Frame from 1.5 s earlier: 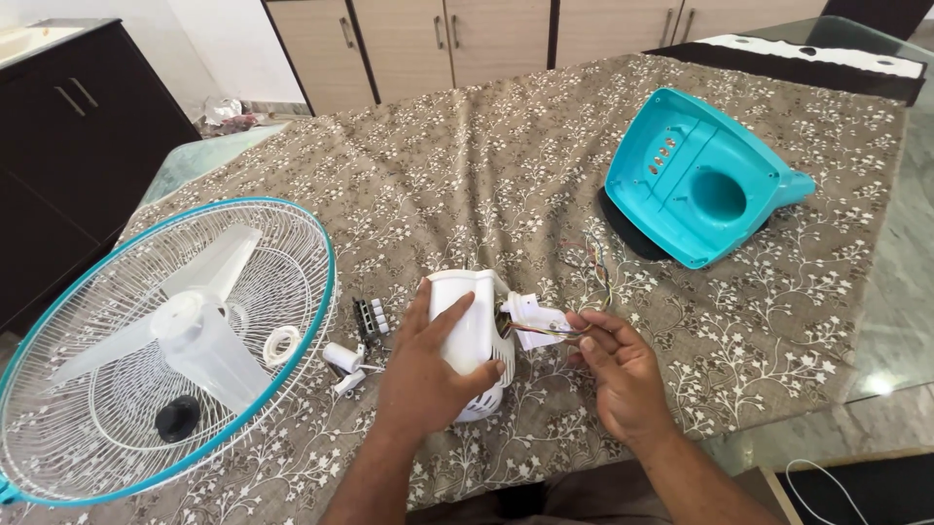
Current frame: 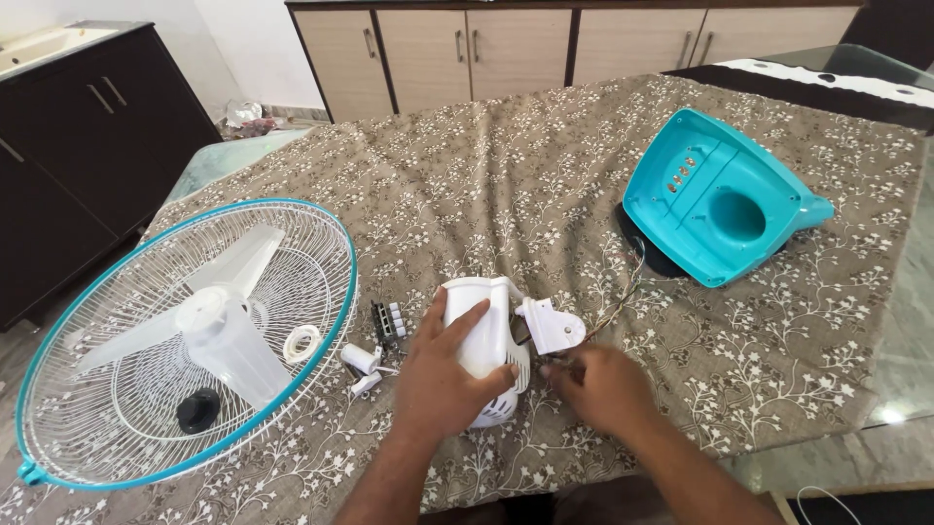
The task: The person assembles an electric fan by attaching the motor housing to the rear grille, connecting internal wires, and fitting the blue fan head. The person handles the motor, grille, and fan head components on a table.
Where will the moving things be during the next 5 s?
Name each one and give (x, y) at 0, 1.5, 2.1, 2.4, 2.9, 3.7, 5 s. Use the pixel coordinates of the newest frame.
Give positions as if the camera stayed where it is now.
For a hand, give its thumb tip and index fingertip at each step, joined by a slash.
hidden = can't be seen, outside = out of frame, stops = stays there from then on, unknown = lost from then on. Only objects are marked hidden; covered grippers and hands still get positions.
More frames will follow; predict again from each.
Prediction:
bundle of coloured motor wires: (601, 324) (614, 361) (612, 351) (617, 376) (641, 360) (637, 340) (589, 275)
left hand: (512, 374)/(483, 299) (520, 366)/(481, 297) (519, 367)/(481, 296) (511, 364)/(472, 300) (507, 369)/(471, 299) (529, 376)/(532, 284) (572, 373)/(543, 302)
right hand: (546, 374)/(569, 370) (667, 351)/(673, 329) (556, 354)/(553, 344) (556, 355)/(564, 365) (546, 346)/(559, 344) (546, 348)/(545, 341) (545, 274)/(551, 271)

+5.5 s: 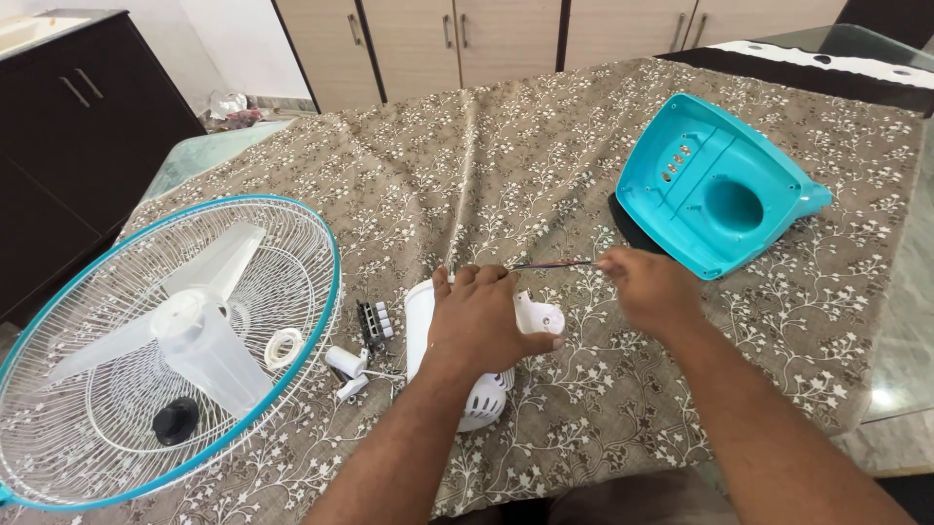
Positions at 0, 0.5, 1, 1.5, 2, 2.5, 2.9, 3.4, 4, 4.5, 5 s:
left hand: (557, 350)/(510, 279) (552, 354)/(508, 270) (400, 320)/(402, 304) (414, 380)/(414, 368) (410, 388)/(413, 383) (407, 376)/(409, 398) (417, 396)/(418, 382) (407, 385)/(411, 382) (410, 398)/(412, 383) (395, 375)/(405, 362) (401, 378)/(409, 371)
right hand: (602, 264)/(603, 258) (576, 300)/(570, 299) (554, 328)/(546, 314) (553, 333)/(552, 314) (535, 363)/(543, 315) (531, 360)/(542, 316) (533, 357)/(548, 308) (523, 365)/(531, 315) (527, 362)/(537, 318) (528, 370)/(555, 318) (539, 326)/(538, 346)

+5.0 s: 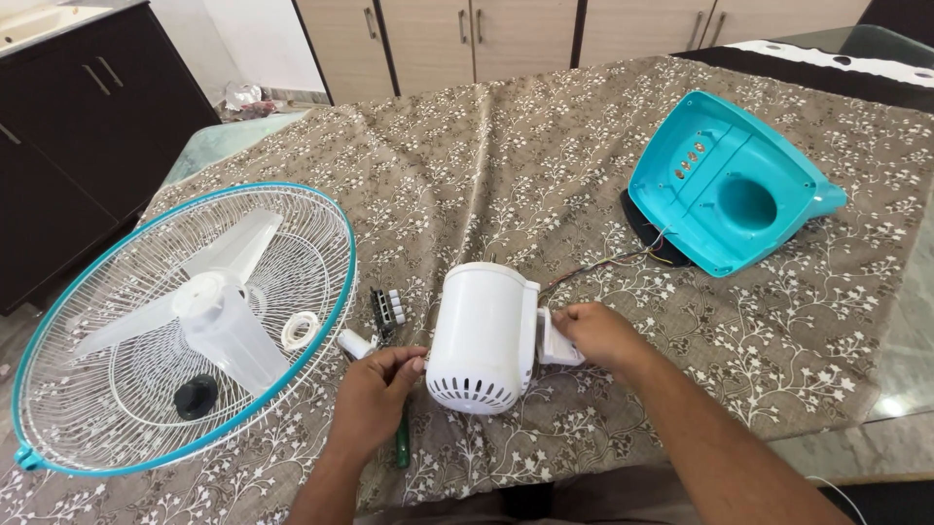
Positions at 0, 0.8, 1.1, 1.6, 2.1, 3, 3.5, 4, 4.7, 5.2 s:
white fan motor housing: (482, 337) (479, 342) (478, 340) (481, 340) (492, 327) (490, 287) (482, 260) (490, 267) (485, 287) (485, 287)
turquoise fan base with neck: (728, 187) (728, 187) (728, 187) (728, 187) (728, 187) (728, 187) (728, 187) (728, 187) (751, 194) (839, 164)
bundle of coloured motor wires: (607, 260) (607, 260) (607, 260) (607, 260) (607, 260) (604, 236) (588, 213) (595, 233) stops
left hand: (419, 363)/(427, 357) (419, 366)/(429, 360) (418, 366)/(426, 359) (418, 365)/(425, 356) (430, 339)/(447, 324) (500, 289)/(471, 282) (466, 265)/(445, 264) (471, 267)/(445, 266) (415, 317)/(411, 314) (415, 325)/(413, 324)
right hand: (555, 318)/(553, 339) (551, 321)/(546, 335) (575, 313)/(556, 322) (567, 319)/(559, 323) (565, 298)/(554, 314) (554, 288)/(560, 280) (565, 264)/(572, 250) (568, 266)/(578, 267) (759, 262)/(829, 253) (887, 267)/(892, 248)

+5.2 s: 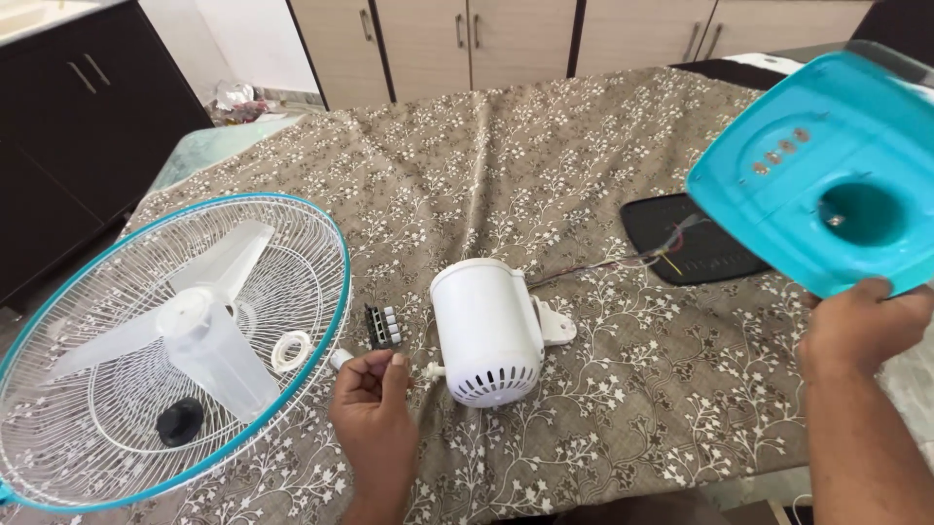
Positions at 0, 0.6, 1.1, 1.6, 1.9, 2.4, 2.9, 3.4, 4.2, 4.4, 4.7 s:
white fan motor housing: (486, 332) (486, 332) (486, 332) (486, 332) (470, 325) (455, 329) (437, 336) stops
turquoise fan base with neck: (825, 178) (807, 172) (636, 252) (669, 250) (743, 263) (747, 270) (685, 252) (675, 247) (657, 256) (656, 258) (648, 251)
left hand: (399, 359)/(397, 357) (415, 369)/(408, 364) (464, 380)/(439, 330) (524, 373)/(511, 343) (550, 374)/(510, 313) (497, 367)/(479, 315) (476, 373)/(455, 325) stops
right hand: (878, 283)/(882, 263) (843, 255)/(783, 248) (694, 303)/(648, 314) (614, 340)/(612, 303) (657, 329)/(675, 300) (654, 310)/(675, 292) (614, 282)/(623, 272) (607, 285)/(621, 273) (592, 292)/(597, 285) (587, 298)/(589, 293) (521, 359)/(541, 330)

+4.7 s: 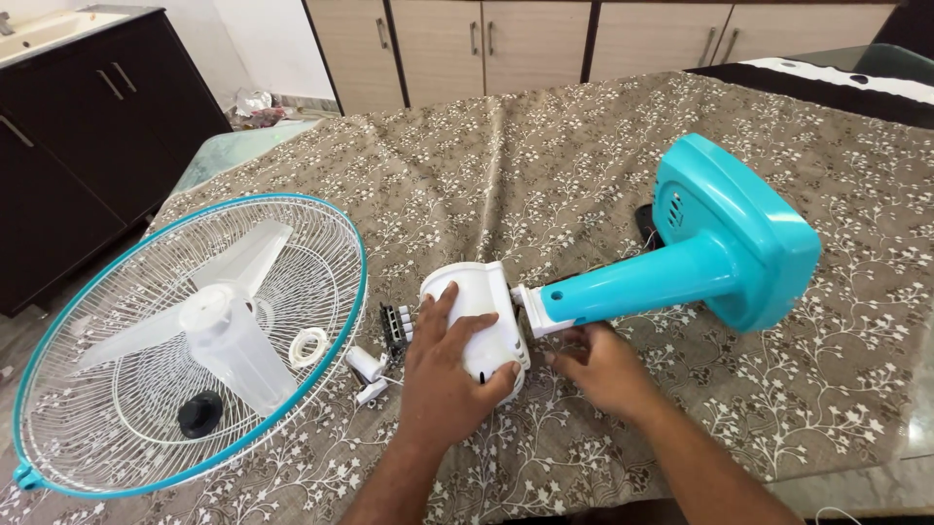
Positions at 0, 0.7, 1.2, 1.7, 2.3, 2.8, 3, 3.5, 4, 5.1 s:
bundle of coloured motor wires: (607, 263) (588, 262) (574, 262) (549, 354) (614, 345) (601, 363) (611, 363) (593, 392) (575, 405) (581, 399)
left hand: (508, 372)/(490, 320) (508, 370)/(488, 319) (510, 366)/(494, 317) (508, 364)/(489, 317) (535, 393)/(550, 353) (538, 374)/(529, 368) (541, 371)/(532, 365) (567, 442)/(582, 388) (567, 417)/(559, 399) (562, 417)/(558, 435)
right hand: (550, 358)/(570, 330) (533, 343)/(538, 325) (537, 353)/(538, 350) (551, 366)/(569, 378) (538, 386)/(546, 374) (638, 353)/(646, 360) (652, 346)/(680, 374) (584, 398)/(610, 412) (572, 411)/(592, 426) (578, 390)/(570, 360)

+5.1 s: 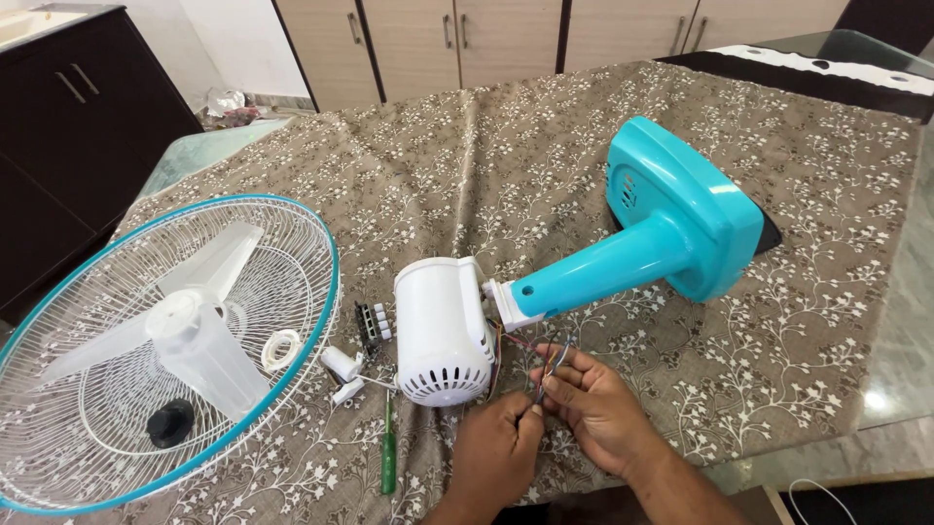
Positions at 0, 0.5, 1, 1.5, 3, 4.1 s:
bundle of coloured motor wires: (540, 388) (549, 378) (554, 381) (551, 377) (532, 380) (527, 373)
left hand: (535, 407)/(532, 426) (550, 388)/(549, 382) (548, 382)/(554, 406) (540, 380)/(552, 410) (501, 375)/(515, 368) (530, 389)/(522, 368)
right hand: (552, 380)/(544, 352) (555, 372)/(559, 375) (565, 378)/(557, 378) (581, 345)/(569, 345) (587, 360)/(580, 352) (546, 389)/(551, 376)

